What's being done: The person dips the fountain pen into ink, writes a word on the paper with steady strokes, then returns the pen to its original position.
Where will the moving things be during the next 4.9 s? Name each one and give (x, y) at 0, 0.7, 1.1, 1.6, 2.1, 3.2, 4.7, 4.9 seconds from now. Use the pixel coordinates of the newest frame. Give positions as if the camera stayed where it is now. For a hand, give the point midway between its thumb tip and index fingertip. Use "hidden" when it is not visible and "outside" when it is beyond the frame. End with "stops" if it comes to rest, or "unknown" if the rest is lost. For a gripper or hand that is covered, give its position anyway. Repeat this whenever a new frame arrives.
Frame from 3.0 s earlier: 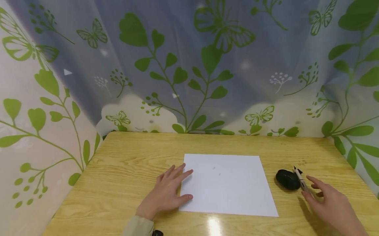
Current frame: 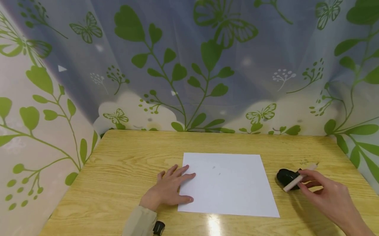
beige fountain pen: (300, 178) (303, 174) (313, 177) (315, 185) (313, 184) (307, 182) (306, 177) (296, 176)
right hand: (294, 175) (295, 171) (298, 173) (294, 174) (292, 176) (288, 177) (283, 166) (274, 165)

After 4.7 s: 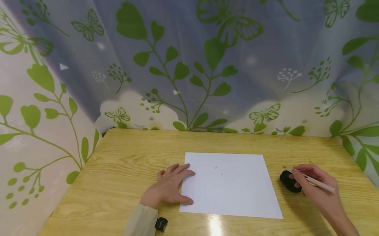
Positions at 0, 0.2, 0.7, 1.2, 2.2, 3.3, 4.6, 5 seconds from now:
beige fountain pen: (310, 180) (300, 178) (277, 176) (256, 171) (233, 166) (215, 166) stops
right hand: (287, 167) (278, 166) (257, 166) (238, 165) (219, 163) (203, 165) stops

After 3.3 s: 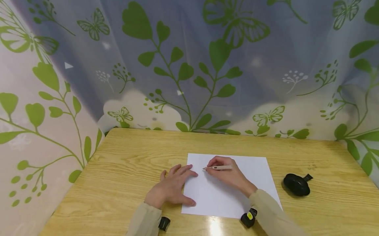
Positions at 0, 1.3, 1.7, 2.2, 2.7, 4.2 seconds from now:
beige fountain pen: (218, 168) (215, 167) (217, 168) (220, 168) (224, 169) (236, 170)
right hand: (206, 166) (204, 167) (207, 167) (209, 167) (213, 168) (223, 169)

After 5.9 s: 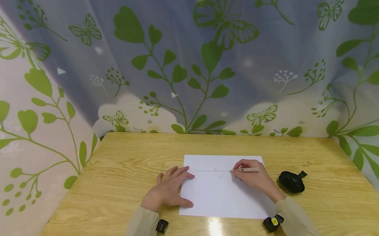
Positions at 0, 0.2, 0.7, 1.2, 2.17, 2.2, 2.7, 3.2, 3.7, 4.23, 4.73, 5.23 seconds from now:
beige fountain pen: (245, 170) (246, 170) (251, 171) (255, 171) (265, 170) (266, 170) (268, 170) (270, 170) stops
right hand: (231, 169) (232, 169) (236, 169) (240, 169) (250, 169) (250, 169) (252, 169) (254, 169) (254, 169) (254, 169) (254, 169) (254, 165)

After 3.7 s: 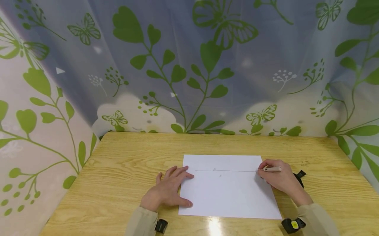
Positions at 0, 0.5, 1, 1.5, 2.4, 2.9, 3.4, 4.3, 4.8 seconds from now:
beige fountain pen: (270, 170) (270, 170) (269, 170) (271, 168) (247, 162) (241, 156) stops
right hand: (254, 169) (254, 169) (254, 169) (254, 164) (232, 159) (227, 154) stops

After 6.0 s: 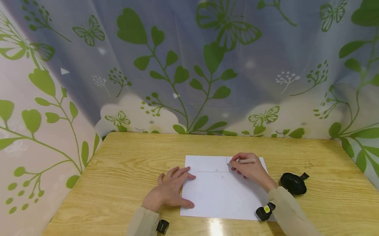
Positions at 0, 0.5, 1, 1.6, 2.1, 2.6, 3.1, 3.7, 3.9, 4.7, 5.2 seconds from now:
beige fountain pen: (242, 161) (242, 165) (241, 167) (240, 172) (240, 175) (239, 179) (237, 183) (236, 186) (235, 188) (232, 192) (227, 196)
right hand: (228, 161) (228, 164) (228, 166) (226, 170) (225, 174) (224, 178) (223, 181) (221, 186) (220, 187) (217, 192) (212, 197)

